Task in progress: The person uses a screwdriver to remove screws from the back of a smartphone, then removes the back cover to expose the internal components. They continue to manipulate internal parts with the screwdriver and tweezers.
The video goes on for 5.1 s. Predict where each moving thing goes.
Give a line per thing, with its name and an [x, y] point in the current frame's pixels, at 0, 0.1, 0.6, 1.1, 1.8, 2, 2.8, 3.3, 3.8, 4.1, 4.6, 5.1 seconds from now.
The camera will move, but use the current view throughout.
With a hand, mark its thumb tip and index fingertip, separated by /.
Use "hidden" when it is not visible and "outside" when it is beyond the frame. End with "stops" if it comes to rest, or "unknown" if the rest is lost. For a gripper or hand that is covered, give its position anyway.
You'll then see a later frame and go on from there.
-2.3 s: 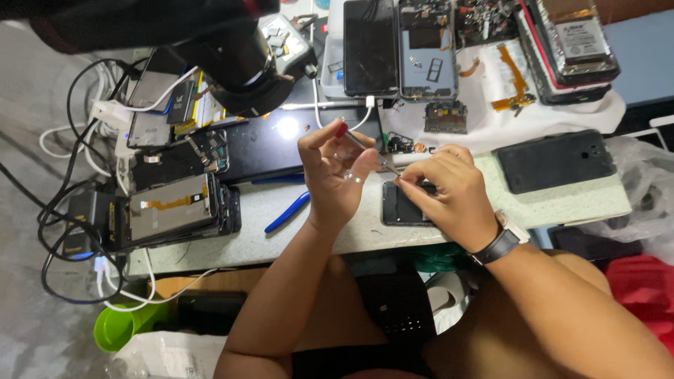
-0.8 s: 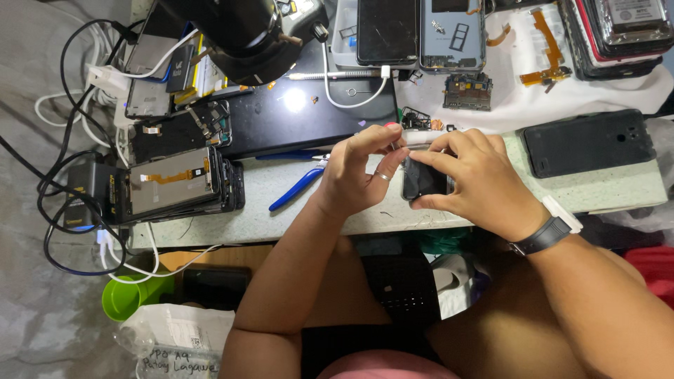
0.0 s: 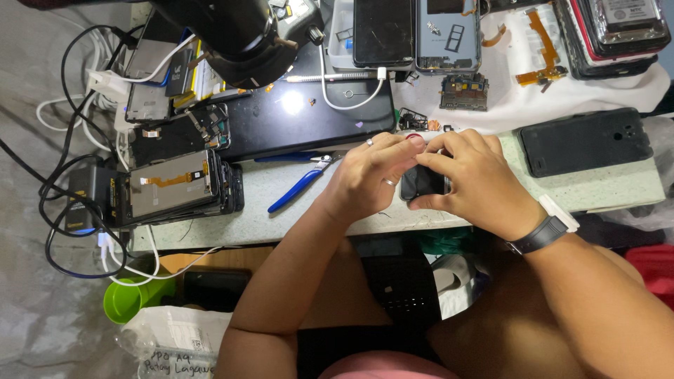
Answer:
silver screwdriver with red cap: [414, 146] [414, 144] [413, 145] [411, 142] [405, 149] [410, 148] [407, 142] [409, 138] [406, 136] [393, 135] [386, 131] [390, 140]
left hand: [413, 160]/[413, 140] [413, 159]/[415, 136] [419, 159]/[414, 134] [412, 158]/[407, 138] [423, 161]/[408, 134] [415, 156]/[412, 134] [418, 154]/[412, 124] [415, 154]/[416, 120] [413, 156]/[407, 115] [406, 147]/[382, 110] [403, 146]/[366, 103] [407, 153]/[375, 108]
right hand: [415, 209]/[418, 161] [415, 209]/[419, 165] [414, 207]/[417, 162] [414, 207]/[415, 158] [414, 208]/[416, 165] [415, 209]/[414, 161] [415, 207]/[414, 159] [417, 200]/[415, 161] [417, 200]/[413, 162] [419, 199]/[411, 160] [418, 178]/[423, 171] [415, 184]/[425, 175]

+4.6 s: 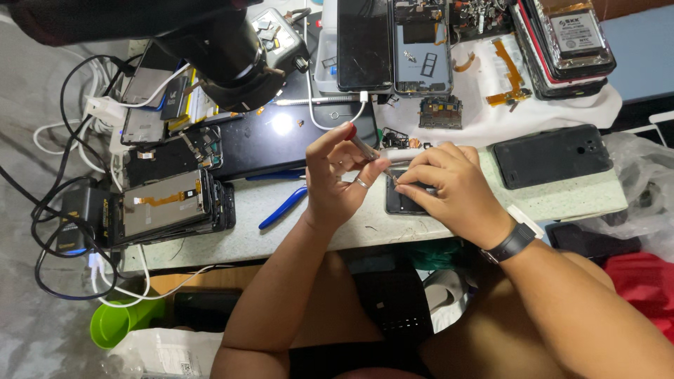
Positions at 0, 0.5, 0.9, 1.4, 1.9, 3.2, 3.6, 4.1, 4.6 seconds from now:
silver screwdriver with red cap: [368, 151] [372, 158] [374, 161] [389, 176] [366, 165] [373, 167] stops
thin metal pry tool: [402, 165] [402, 165] [402, 165] [402, 165] [402, 165] hidden hidden [425, 156] [405, 158]
left hand: [385, 164]/[347, 126] [389, 170]/[356, 130] [385, 169]/[360, 134] [399, 187]/[384, 160] [378, 169]/[354, 150] [388, 179]/[358, 149] [388, 178]/[357, 149] [386, 176]/[356, 149] [385, 173]/[354, 149]
right hand: [401, 193]/[405, 186] [397, 199]/[406, 190] [406, 221]/[402, 184] [405, 219]/[402, 180] [423, 217]/[413, 176] [426, 183]/[413, 161] [417, 187]/[406, 169] [454, 150]/[456, 144] [459, 243]/[460, 181]

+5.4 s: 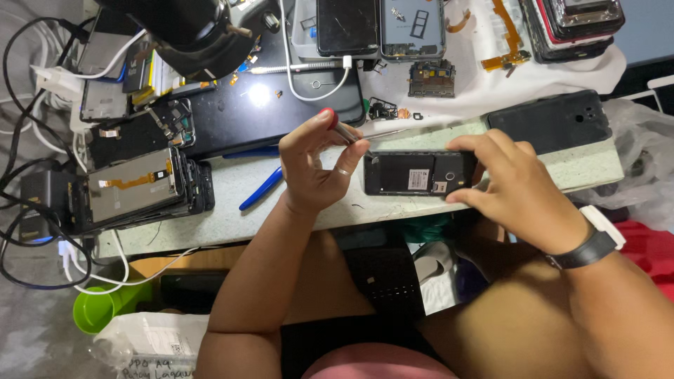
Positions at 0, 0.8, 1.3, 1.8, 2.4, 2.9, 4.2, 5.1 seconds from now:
silver screwdriver with red cap: [347, 135] [330, 136] [331, 134] [329, 131] [321, 130] [319, 129] [323, 130] [325, 131]
black smartphone with exposed back and white label: [419, 174] [408, 159] stops
left hand: [364, 144]/[326, 115] [345, 142]/[303, 116] [343, 141]/[305, 114] [342, 136]/[302, 111] [337, 130]/[290, 124] [335, 129]/[285, 122] [336, 131]/[287, 124] [339, 132]/[291, 124]
right hand: [451, 200]/[452, 149] [451, 176]/[452, 127] [456, 167]/[446, 117] [455, 161]/[444, 116] [453, 165]/[448, 126] [453, 163]/[446, 124] [457, 146]/[447, 126] [456, 147]/[445, 128]

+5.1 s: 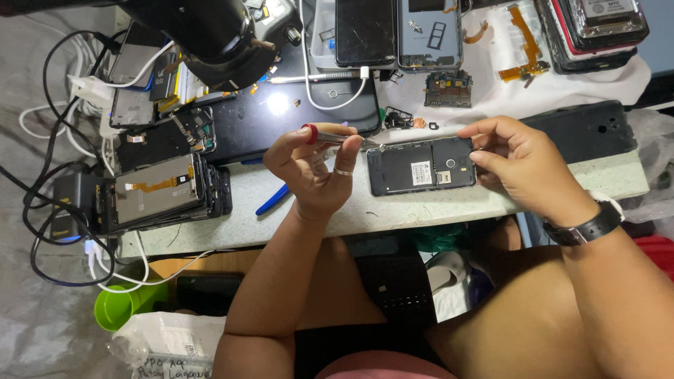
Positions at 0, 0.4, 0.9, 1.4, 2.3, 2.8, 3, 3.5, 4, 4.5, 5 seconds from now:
silver screwdriver with red cap: [343, 139] [343, 140] [343, 138] [306, 150] [290, 183] [300, 187] [301, 185] [281, 199] stops
thin metal pry tool: [400, 141] [400, 141] [400, 141] [400, 141] [400, 141] [400, 141] [400, 141] [376, 147] [390, 149] [400, 150] [390, 153]
left hand: [356, 140]/[310, 131] [358, 139]/[313, 132] [358, 138]/[312, 128] [337, 148]/[302, 135] [289, 198]/[296, 188] [302, 192]/[307, 184] [304, 194]/[310, 184] [350, 172]/[350, 157] [363, 154]/[359, 142] [357, 153]/[369, 147] [384, 163]/[378, 153]
right hand: [473, 157]/[462, 138] [474, 159]/[463, 138] [473, 160]/[461, 140] [451, 167]/[450, 139] [398, 145]/[392, 148] [403, 149]/[401, 148] [403, 149]/[403, 151] [443, 146]/[412, 131] [457, 167]/[428, 145] [476, 162]/[446, 138] [473, 168]/[446, 154]

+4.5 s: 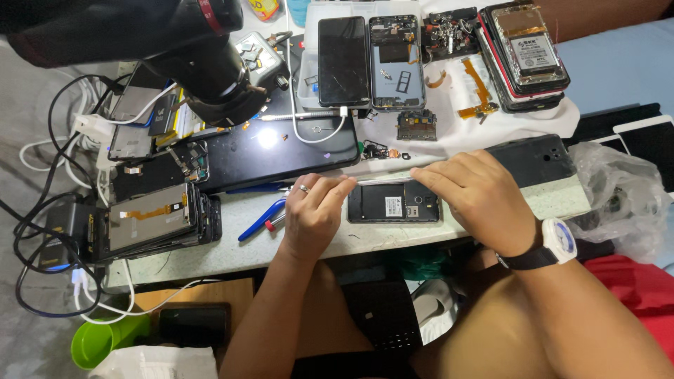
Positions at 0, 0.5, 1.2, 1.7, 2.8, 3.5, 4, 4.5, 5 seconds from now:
thin metal pry tool: [377, 179] [369, 182] [328, 174] [313, 194] [324, 208] [338, 213] [350, 231] [364, 271] [355, 275]
left hand: [340, 185]/[351, 179] [365, 192]/[359, 184] [329, 180]/[320, 174] [333, 185]/[318, 183] [351, 205]/[336, 200] [357, 214]/[342, 207] [371, 231]/[360, 221] [372, 252]/[370, 253] [369, 252]/[367, 253]
right hand: [444, 188]/[417, 169] [442, 193]/[418, 182] [407, 211]/[417, 189] [403, 227]/[392, 197] [400, 206]/[393, 190] [398, 220]/[389, 196] [397, 235]/[391, 208] [394, 235]/[398, 220] [395, 234]/[399, 222]

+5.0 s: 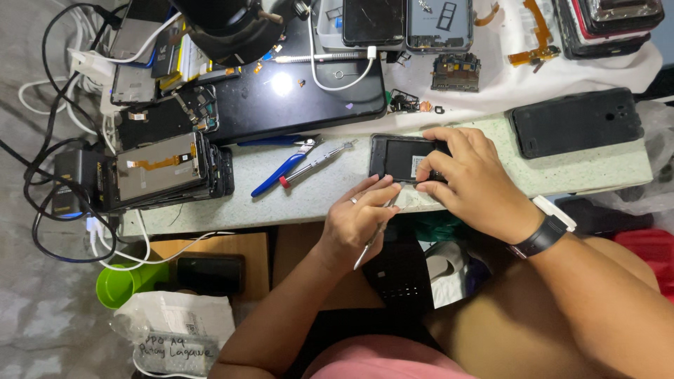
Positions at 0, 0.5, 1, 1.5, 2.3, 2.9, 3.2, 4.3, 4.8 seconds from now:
thin metal pry tool: [376, 231] [375, 231] [377, 229] [381, 229] [373, 234] [361, 224] [355, 222] [397, 222] [392, 228]
left hand: [391, 208]/[389, 209] [391, 208]/[386, 211] [386, 202]/[382, 205] [392, 203]/[387, 204] [380, 199]/[380, 202] [371, 194]/[367, 196] [370, 191]/[363, 192] [405, 184]/[400, 177] [399, 189]/[402, 179]
right hand: [421, 190]/[427, 177] [420, 186]/[426, 176] [420, 183]/[424, 169] [397, 181]/[396, 170] [398, 181]/[403, 172] [403, 190]/[401, 172] [423, 187]/[424, 175] [432, 194]/[431, 170] [427, 196]/[430, 169]

